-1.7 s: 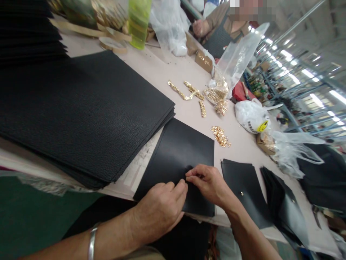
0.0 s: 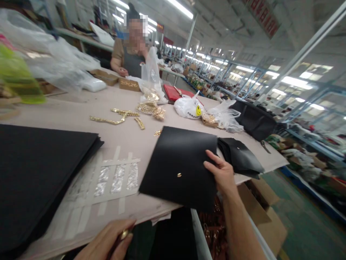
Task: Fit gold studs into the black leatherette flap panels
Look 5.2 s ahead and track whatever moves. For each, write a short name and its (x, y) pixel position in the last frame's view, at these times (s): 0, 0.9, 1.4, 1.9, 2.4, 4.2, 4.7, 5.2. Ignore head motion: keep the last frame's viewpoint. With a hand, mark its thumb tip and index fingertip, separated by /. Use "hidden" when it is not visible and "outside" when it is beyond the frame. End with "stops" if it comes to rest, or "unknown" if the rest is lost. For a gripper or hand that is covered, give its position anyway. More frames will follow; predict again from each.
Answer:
black leatherette flap panel: (181, 166) (209, 165) stops
black leatherette flap panel: (38, 177) (38, 177) (38, 177) (38, 177) (38, 177) outside outside (134, 175)
handful of gold studs: hidden (91, 246) outside outside hidden hidden hidden (146, 201)
small gold stud: (179, 175) (206, 167) stops
right hand: (206, 162)/(207, 152) (106, 244)/(86, 244) outside outside outside outside (42, 231)/(66, 212) (155, 166)/(151, 162)

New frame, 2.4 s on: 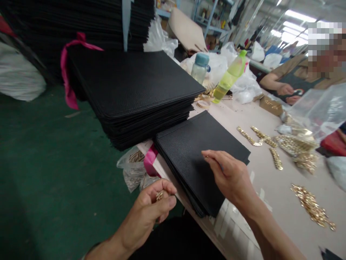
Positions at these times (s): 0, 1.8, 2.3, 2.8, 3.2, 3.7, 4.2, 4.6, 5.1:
black leatherette flap panel: (203, 159) (187, 193) (222, 227) (271, 223) (269, 226) stops
handful of gold studs: (159, 195) hidden hidden outside outside hidden hidden hidden hidden
small gold stud: hidden hidden hidden hidden hidden hidden (336, 221) (323, 254) (286, 250)
left hand: (176, 194)/(174, 195) (200, 227)/(203, 220) unknown
right hand: (208, 162)/(200, 158) (214, 208)/(211, 209) (279, 259)/(282, 250) (326, 258)/(312, 240) (338, 238)/(327, 226) (328, 222)/(320, 221) (335, 227)/(327, 223) (326, 254)/(315, 245) (285, 254)/(280, 251)

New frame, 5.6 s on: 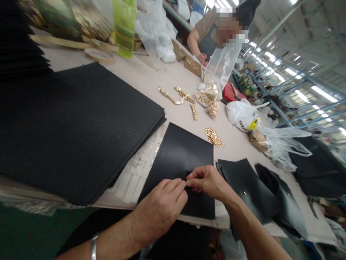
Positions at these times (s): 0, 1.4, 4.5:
black leatherette flap panel: (183, 168) (180, 170) (240, 182)
right hand: (185, 183)/(188, 183) (209, 161)/(212, 158) (125, 145)/(118, 148)

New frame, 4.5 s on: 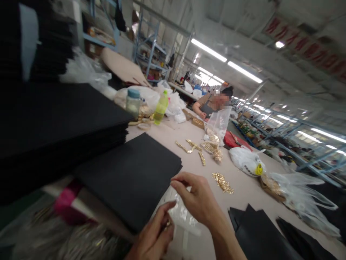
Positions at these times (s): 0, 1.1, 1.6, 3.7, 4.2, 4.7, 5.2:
black leatherette flap panel: (132, 177) (132, 177) (128, 219) (193, 218) (196, 216) stops
small gold stud: hidden hidden hidden hidden hidden (228, 189) (201, 229)
right hand: (174, 186)/(170, 188) (138, 211)/(139, 212) (135, 192)/(133, 194) (219, 218)/(214, 214) (228, 193)/(224, 194) (228, 194)/(224, 194) (205, 231)/(201, 232)

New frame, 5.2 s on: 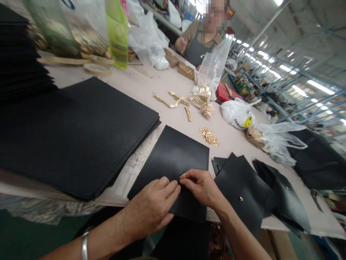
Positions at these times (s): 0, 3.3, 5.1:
black leatherette flap panel: (176, 170) (240, 194) (241, 191)
stack of studded black panels: (241, 197) (241, 197) (247, 192)
small gold stud: (180, 179) (240, 194) (231, 178)
left hand: (170, 211)/(181, 190) (245, 191)/(221, 182) (235, 177)/(225, 167)
right hand: (183, 181)/(179, 181) (255, 172)/(255, 170) (258, 176)/(256, 174)

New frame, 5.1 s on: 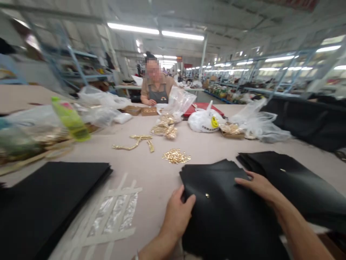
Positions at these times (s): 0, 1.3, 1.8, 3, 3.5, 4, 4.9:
black leatherette flap panel: (227, 206) (229, 196) (227, 198) (218, 233) (202, 191) (206, 222) (205, 230)
stack of studded black panels: (227, 206) (231, 188) (231, 188) (219, 233) (201, 191) (205, 221) (205, 230)
small gold stud: (207, 196) (213, 190) (210, 192) (205, 231) (203, 223) (201, 216) (203, 224)
left hand: (198, 194)/(193, 185) (202, 185)/(201, 180) (196, 182)/(195, 178) (192, 178)/(187, 175) (189, 182)/(185, 178) (192, 181)/(189, 177) (192, 185)/(188, 182)
right hand: (240, 176)/(242, 174) (263, 184)/(263, 172) (266, 187)/(264, 177) unknown

